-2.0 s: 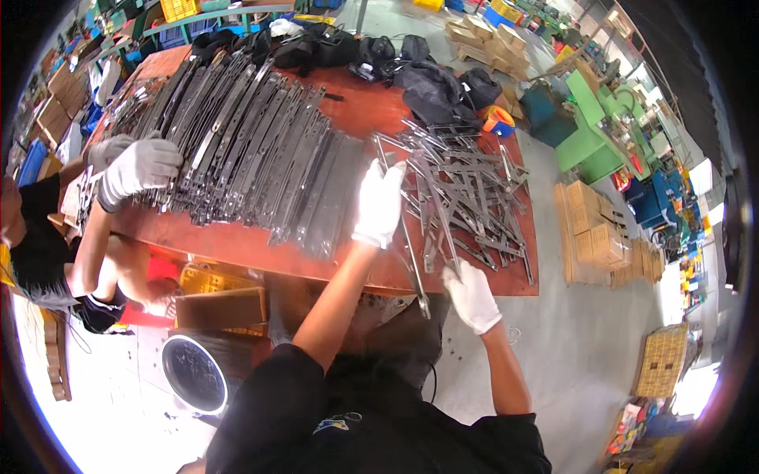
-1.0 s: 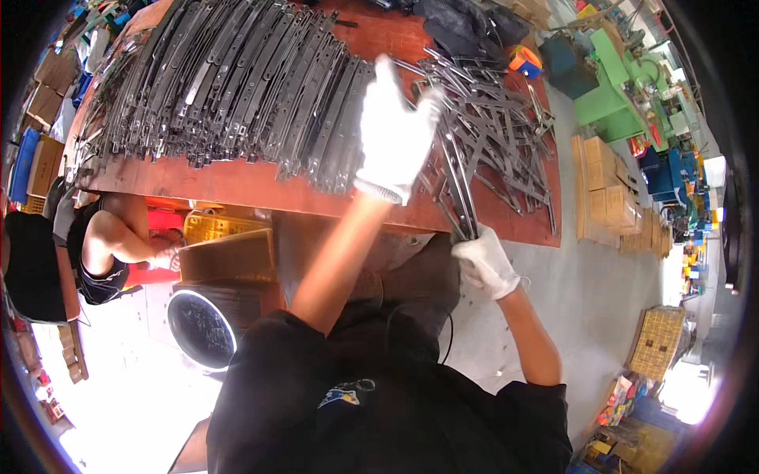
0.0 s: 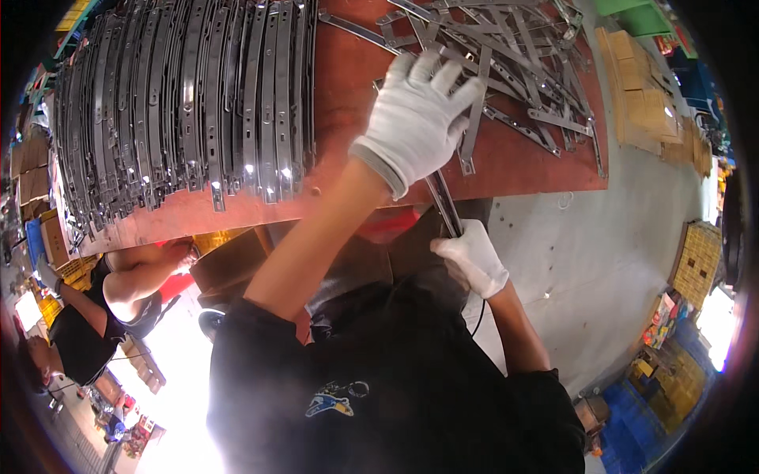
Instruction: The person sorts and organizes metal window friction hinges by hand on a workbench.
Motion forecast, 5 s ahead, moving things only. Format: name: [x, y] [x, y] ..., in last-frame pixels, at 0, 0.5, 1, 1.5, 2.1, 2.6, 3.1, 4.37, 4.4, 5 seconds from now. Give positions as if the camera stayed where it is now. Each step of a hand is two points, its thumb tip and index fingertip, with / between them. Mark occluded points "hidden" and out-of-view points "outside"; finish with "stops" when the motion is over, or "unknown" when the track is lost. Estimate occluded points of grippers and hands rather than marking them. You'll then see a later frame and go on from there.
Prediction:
bunch of steel friction hinges: [427, 160] [419, 168] [416, 171] [418, 171] [415, 168] [173, 95] hidden hidden hidden hidden
steel friction hinge: [474, 107] [474, 107] [474, 107] [474, 107] [474, 107] [466, 87] [470, 104] [399, 168] [395, 156] [194, 82]
bunch of steel friction hinges: hidden hidden hidden hidden hidden hidden hidden [494, 94] [494, 94] [477, 86]
left hand: [465, 116]/[481, 81] [459, 127]/[473, 95] [458, 139]/[473, 104] [467, 133]/[474, 98] [444, 154]/[450, 113] [203, 58]/[208, 23] outside [475, 152]/[486, 119] [468, 149]/[481, 116] [223, 86]/[234, 44]
right hand: [435, 242]/[440, 249] [416, 238]/[429, 248] [416, 243]/[421, 240] [416, 255]/[429, 249] [403, 240]/[413, 237] [436, 147]/[467, 107] [509, 161]/[511, 131] [395, 230]/[395, 246] [394, 226]/[395, 241] [502, 105]/[507, 81]

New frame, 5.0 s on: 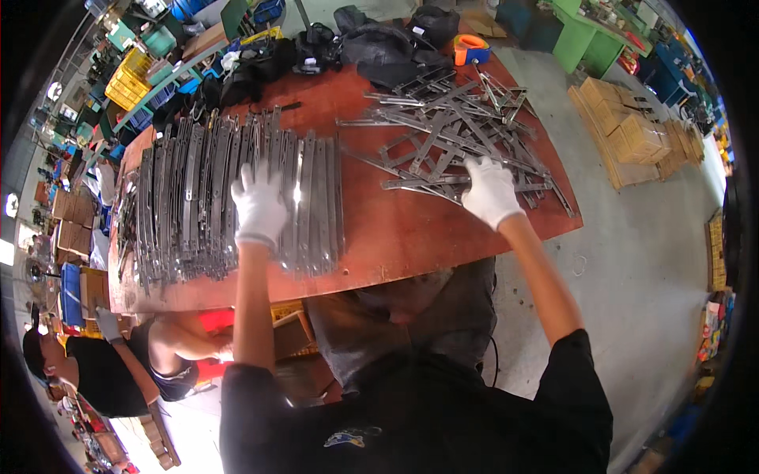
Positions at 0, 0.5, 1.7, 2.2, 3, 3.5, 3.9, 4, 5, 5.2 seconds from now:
bunch of steel friction hinges: [439, 181] [449, 186] [435, 246] [434, 251] [434, 216] [422, 227] [409, 233] [411, 240] [397, 230] [400, 212]
left hand: [277, 197]/[282, 169] [405, 189]/[422, 161] [418, 274]/[430, 237] [408, 270]/[422, 238] [358, 196]/[336, 152] [370, 158]/[379, 153] [362, 165]/[377, 163] [363, 163]/[376, 160] [430, 170]/[421, 141] [430, 172]/[430, 151]
right hand: [463, 190]/[464, 172] [493, 168]/[488, 145] [489, 267]/[488, 253] [483, 265]/[476, 232] [487, 270]/[485, 263] [463, 268]/[446, 250] [434, 272]/[433, 254] [437, 290]/[430, 251] [466, 281]/[462, 270] [450, 260]/[453, 257]

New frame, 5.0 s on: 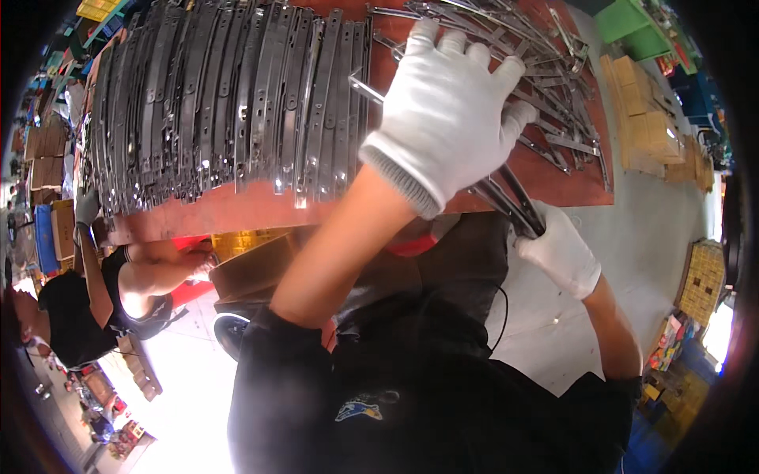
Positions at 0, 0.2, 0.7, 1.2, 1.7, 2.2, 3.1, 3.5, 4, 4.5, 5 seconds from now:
bunch of steel friction hinges: [463, 166] [451, 137] [442, 177] [445, 186] [347, 121] [243, 102] hidden hidden hidden hidden hidden
steel friction hinge: [454, 75] [454, 75] [454, 75] [454, 75] [454, 75] [434, 69] [417, 156] [434, 183] [222, 60] hidden hidden
steel friction hinge: hidden hidden hidden hidden hidden hidden [509, 129] [509, 129] [509, 129] [507, 127] [561, 201]
left hand: [522, 100]/[517, 60] [500, 98]/[502, 72] [488, 150]/[504, 116] [488, 179]/[502, 147] [369, 141]/[378, 65] [305, 92]/[300, 52] [459, 123]/[465, 85] [462, 155]/[473, 119] [245, 60]/[258, 15] [516, 142]/[534, 116] [509, 130]/[520, 132]
right hand: [517, 243]/[509, 225] [491, 206]/[491, 201] [480, 242]/[474, 233] [459, 261]/[461, 245] [354, 220]/[370, 191] [471, 107]/[483, 88] [433, 215]/[439, 220] [415, 246]/[412, 249] [561, 155]/[562, 141] [546, 141]/[548, 134] [576, 213]/[601, 174]

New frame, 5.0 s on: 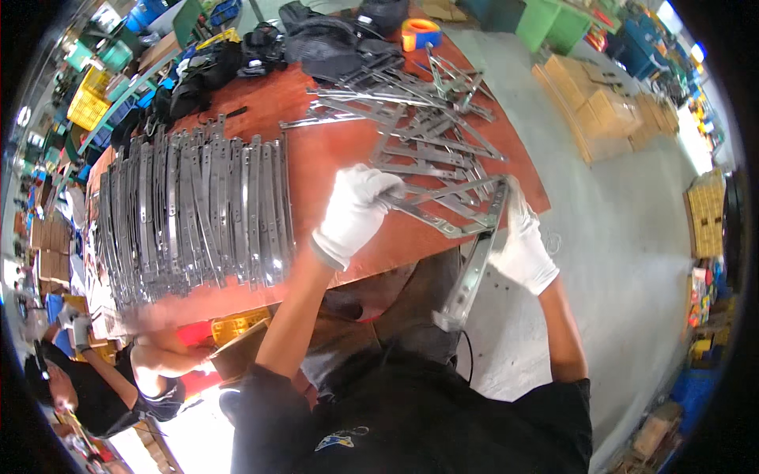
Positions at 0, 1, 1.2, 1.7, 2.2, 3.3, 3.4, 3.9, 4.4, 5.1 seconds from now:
steel friction hinge: [463, 231] [336, 225] [356, 251] [348, 244] [185, 204] hidden hidden hidden hidden hidden
steel friction hinge: hidden [393, 185] [393, 185] [393, 185] [406, 180] [361, 229] [352, 225] [377, 246] [245, 196] hidden
steel friction hinge: hidden hidden hidden hidden hidden hidden hidden [403, 163] [403, 163] [380, 204]
left hand: [388, 193]/[395, 191] [352, 179]/[366, 145] [382, 203]/[391, 169] [358, 229]/[368, 189] [197, 186]/[207, 155] [409, 185]/[406, 143] [398, 187]/[398, 152] [410, 222]/[416, 191] [269, 221]/[275, 162] [388, 227]/[394, 209]
right hand: [488, 235]/[498, 190] [374, 272]/[393, 279] [384, 291]/[391, 299] [370, 292]/[377, 293] [458, 198]/[461, 170] [409, 275]/[428, 284] [391, 266]/[407, 281] [391, 287]/[397, 301] [376, 277]/[380, 270] [403, 265]/[393, 260]

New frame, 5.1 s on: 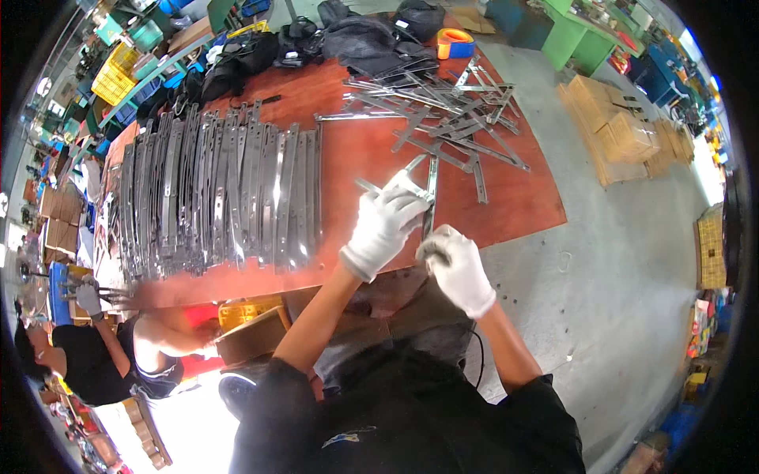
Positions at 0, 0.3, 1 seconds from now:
steel friction hinge: [415, 199] [396, 235] [396, 213]
left hand: [419, 223]/[428, 206] [387, 220]/[383, 204] [435, 170]/[433, 143]
right hand: [431, 260]/[422, 255] [457, 274]/[460, 222] [440, 261]/[444, 288]

